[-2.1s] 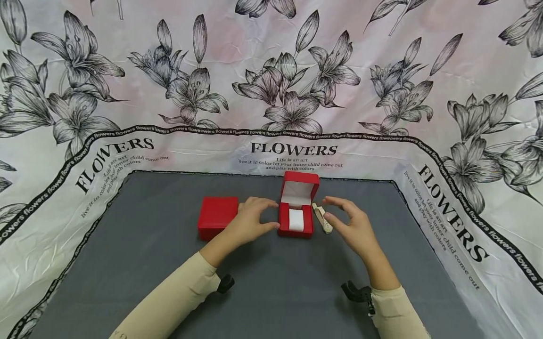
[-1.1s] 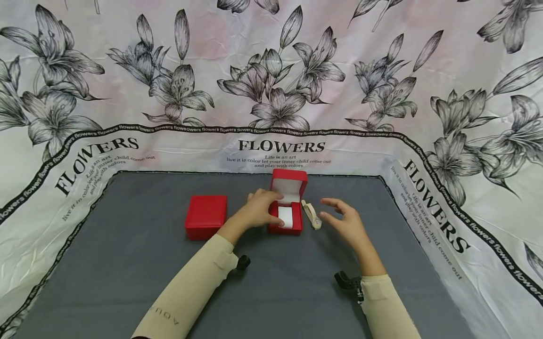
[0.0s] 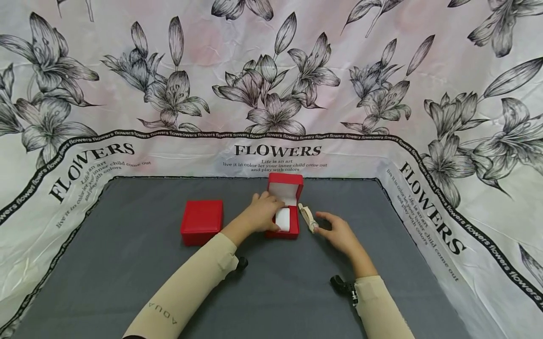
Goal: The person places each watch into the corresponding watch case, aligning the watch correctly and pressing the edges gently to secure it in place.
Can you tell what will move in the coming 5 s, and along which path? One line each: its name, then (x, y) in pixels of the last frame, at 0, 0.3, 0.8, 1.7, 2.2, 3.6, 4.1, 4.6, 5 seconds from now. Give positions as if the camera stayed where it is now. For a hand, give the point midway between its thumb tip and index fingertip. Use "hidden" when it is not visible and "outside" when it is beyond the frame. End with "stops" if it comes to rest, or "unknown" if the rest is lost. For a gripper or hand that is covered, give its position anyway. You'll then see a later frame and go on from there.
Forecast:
gold watch with cream strap: (309, 219) (309, 218) (310, 220) (308, 220) (312, 220) (275, 229) (271, 234) (266, 227) (262, 221)
white watch cushion: (283, 219) (282, 218) (285, 218) (284, 217) (283, 210) (260, 240) (262, 242) (261, 235) (258, 228)
left hand: (287, 217) (287, 216) (286, 216) (285, 216) (285, 210) (263, 238) (265, 237) (263, 230) (260, 225)
right hand: (318, 220) (319, 221) (319, 224) (316, 225) (317, 219) (283, 227) (277, 230) stops

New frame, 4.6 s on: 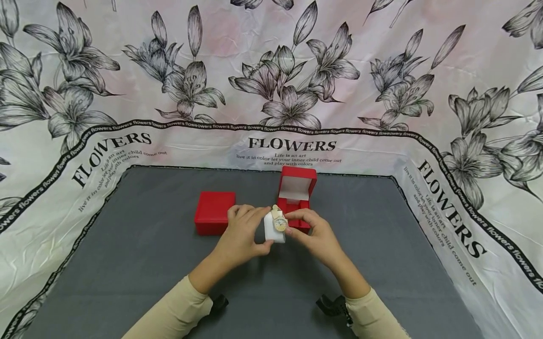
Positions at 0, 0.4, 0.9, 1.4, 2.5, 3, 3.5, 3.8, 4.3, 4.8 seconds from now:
gold watch with cream strap: (279, 221) (276, 215) (275, 215) (272, 217) (271, 218) (272, 224) (275, 232) stops
right hand: (289, 225) (287, 227) (286, 228) (283, 232) (282, 234) (286, 228) (283, 232) stops

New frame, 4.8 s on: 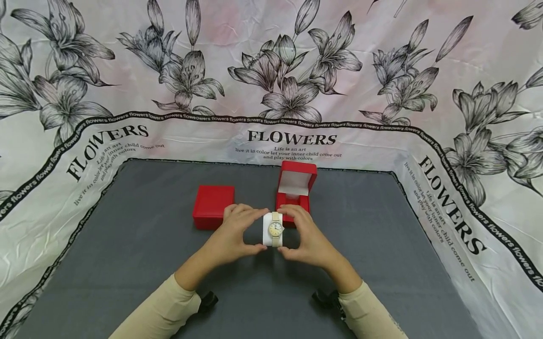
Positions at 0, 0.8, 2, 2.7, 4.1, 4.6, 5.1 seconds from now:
gold watch with cream strap: (276, 229) (272, 225) (271, 223) (275, 224) (294, 212) (297, 202) (297, 200)
white watch cushion: (270, 231) (269, 227) (270, 226) (274, 226) (293, 215) (295, 205) (295, 204)
left hand: (272, 229) (271, 225) (269, 224) (273, 226) (293, 212) (297, 203) (296, 201)
right hand: (283, 229) (278, 224) (278, 225) (283, 226) (302, 213) (304, 205) (304, 203)

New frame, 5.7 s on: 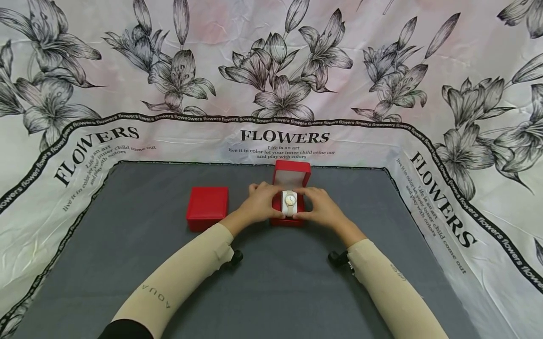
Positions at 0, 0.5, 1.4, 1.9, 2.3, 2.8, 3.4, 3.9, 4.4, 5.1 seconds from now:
gold watch with cream strap: (290, 201) (291, 202) (289, 205) (290, 210) (289, 214) stops
white watch cushion: (289, 204) (289, 205) (288, 209) (289, 212) (288, 217) stops
left hand: (291, 203) (292, 202) (291, 204) (289, 201) (280, 190) (277, 171) (285, 166) (284, 165) (284, 171) (284, 180)
right hand: (297, 203) (297, 203) (297, 205) (301, 202) (314, 196) (321, 177) (313, 170) (312, 170) (313, 174) (313, 184)

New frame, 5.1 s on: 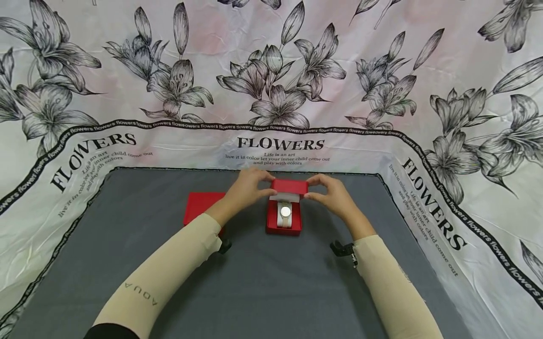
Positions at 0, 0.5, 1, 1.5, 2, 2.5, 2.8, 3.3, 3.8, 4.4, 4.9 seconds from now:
left hand: (280, 185) (279, 193) (279, 196) (280, 196) (280, 197) (280, 198) (279, 200) (279, 204) (278, 211) (278, 217) (279, 220)
right hand: (309, 189) (309, 195) (309, 199) (310, 200) (307, 200) (307, 199) (307, 202) (307, 206) (306, 213) (306, 219) (307, 220)

